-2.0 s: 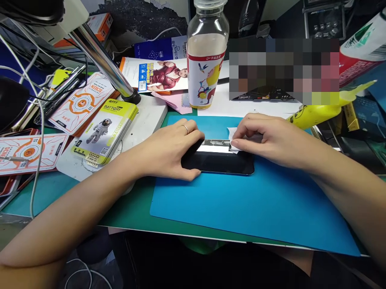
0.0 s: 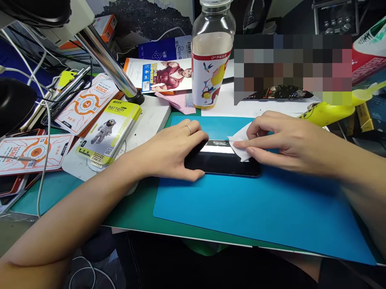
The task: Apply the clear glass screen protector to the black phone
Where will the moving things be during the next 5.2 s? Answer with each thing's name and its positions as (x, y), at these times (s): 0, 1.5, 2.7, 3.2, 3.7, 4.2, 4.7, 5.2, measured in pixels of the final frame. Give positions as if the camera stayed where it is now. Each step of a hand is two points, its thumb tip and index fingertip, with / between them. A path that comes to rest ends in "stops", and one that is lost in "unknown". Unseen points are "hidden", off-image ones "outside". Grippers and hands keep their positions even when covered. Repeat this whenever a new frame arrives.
white cleaning cloth: (242, 143) (251, 160) (244, 150) (247, 164) (241, 145) (235, 138) (235, 134) (230, 141)
left hand: (203, 171)/(204, 145) (197, 176)/(199, 153) stops
right hand: (246, 150)/(233, 152) (259, 161)/(242, 152) (239, 139)/(228, 136) (240, 164)/(224, 145) (244, 136)/(233, 134) (239, 142)/(230, 143) (243, 134)/(231, 140) (242, 143)/(233, 147)

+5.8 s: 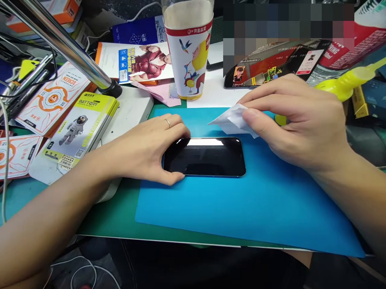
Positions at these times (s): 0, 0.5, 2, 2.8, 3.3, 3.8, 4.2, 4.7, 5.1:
black smartphone: (204, 157) (204, 157) (204, 157) (205, 156) (199, 156) (201, 157) (197, 156) (203, 158) (203, 158)
white cleaning cloth: (236, 121) (235, 127) (228, 139) (226, 141) (223, 159) (230, 159) (223, 158) (224, 150) (227, 150)
left hand: (184, 173)/(186, 144) (155, 119)/(165, 128) (167, 127)/(161, 139) (192, 161)/(196, 141) (187, 176)/(196, 143) (187, 176)/(199, 140) (187, 175)/(200, 138) (185, 179)/(200, 141) (185, 175)/(198, 135)
right hand: (240, 115)/(235, 119) (240, 119)/(242, 129) (234, 145)/(214, 143) (235, 148)/(217, 146) (238, 173)/(213, 171) (245, 174)/(220, 174) (238, 170)/(213, 169) (237, 155)/(218, 157) (240, 150)/(222, 150)

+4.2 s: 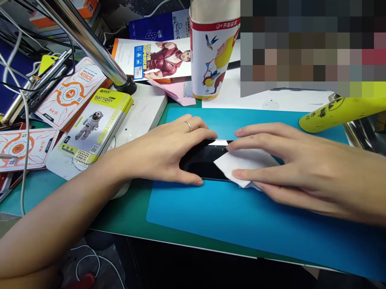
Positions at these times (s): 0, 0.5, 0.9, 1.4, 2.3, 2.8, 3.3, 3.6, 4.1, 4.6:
black smartphone: (212, 160) (219, 162) (219, 162) (219, 161) (223, 159) (213, 163) (238, 158) (237, 162) (218, 161) (236, 163)
white cleaning cloth: (243, 165) (245, 156) (248, 156) (249, 152) (199, 150) (238, 162) (202, 144) (195, 160) (246, 153) (190, 157)
left hand: (202, 179)/(217, 141) (200, 183)/(217, 144) (200, 179)/(216, 138) (195, 175)/(195, 148) (187, 120)/(205, 129) (192, 123)/(205, 134) (193, 135)/(210, 131) (197, 142)/(207, 140) (203, 140)/(210, 139) (196, 142)/(213, 129)
right hand: (261, 179)/(231, 175) (261, 162)/(237, 163) (265, 158)/(242, 155) (269, 154)/(248, 151) (190, 223)/(188, 145) (228, 245)/(226, 167) (169, 219)/(190, 139) (173, 244)/(184, 157) (226, 230)/(238, 150) (166, 249)/(176, 156)

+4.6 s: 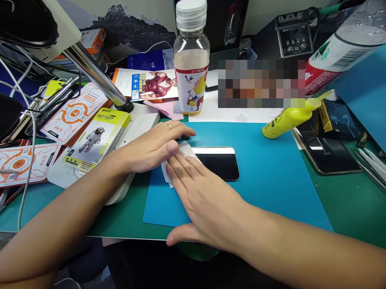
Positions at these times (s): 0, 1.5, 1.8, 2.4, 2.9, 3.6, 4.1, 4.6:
black smartphone: (211, 162) (193, 164) (200, 163) (214, 161) (199, 165) (212, 158) (195, 164) (199, 163)
white cleaning cloth: (180, 161) (213, 166) (224, 156) (187, 157) (220, 164) (179, 161) (216, 164) (217, 151)
left hand: (179, 147)/(196, 138) (185, 137)/(194, 141) (186, 138)/(194, 141) (184, 139)/(195, 138) (178, 136)/(196, 136) (185, 136)/(194, 140) (184, 137)/(194, 139) (188, 162)/(182, 150)
right hand: (161, 243)/(168, 161) (199, 243)/(204, 169) (215, 213)/(219, 151) (162, 232)/(174, 154) (208, 232)/(212, 166) (165, 229)/(170, 159) (212, 215)/(208, 169) (214, 165)/(210, 152)

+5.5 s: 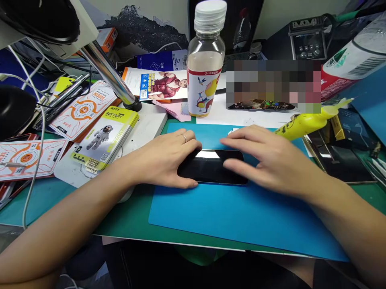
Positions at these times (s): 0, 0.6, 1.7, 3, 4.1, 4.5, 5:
black smartphone: (212, 167) (210, 169) (211, 150) (204, 159) (193, 151) stops
white cleaning cloth: (235, 131) (250, 138) (250, 138) (250, 138) hidden hidden hidden
left hand: (196, 182)/(196, 155) (199, 182)/(199, 153) (212, 174)/(205, 121) (207, 204)/(215, 136) (198, 208)/(203, 134) (198, 206)/(203, 135) (200, 198)/(207, 134)
right hand: (225, 163)/(218, 144) (215, 179)/(203, 162) (221, 170)/(212, 133) (215, 152)/(214, 157) (194, 170)/(168, 108) (191, 171)/(162, 108) (192, 171)/(166, 107)

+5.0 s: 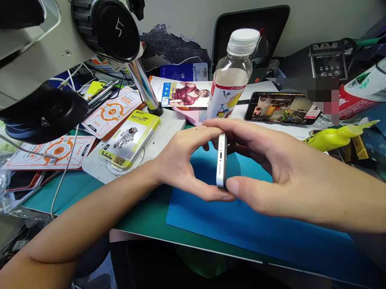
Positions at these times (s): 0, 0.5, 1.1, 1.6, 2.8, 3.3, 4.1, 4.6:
black smartphone: (224, 161) (224, 161) (224, 161) (223, 161) (221, 161) stops
left hand: (229, 204)/(238, 146) (226, 205)/(235, 147) (227, 202)/(232, 150) (229, 204)/(231, 153) (224, 195)/(234, 140) (218, 192)/(234, 144) (220, 190)/(235, 140) (222, 190)/(235, 140)
right hand: (222, 178)/(202, 119) (223, 180)/(200, 120) (224, 184)/(202, 119) (228, 186)/(203, 120) (227, 186)/(204, 117) (218, 184)/(202, 117) (221, 177)/(226, 141) (225, 175)/(229, 140)

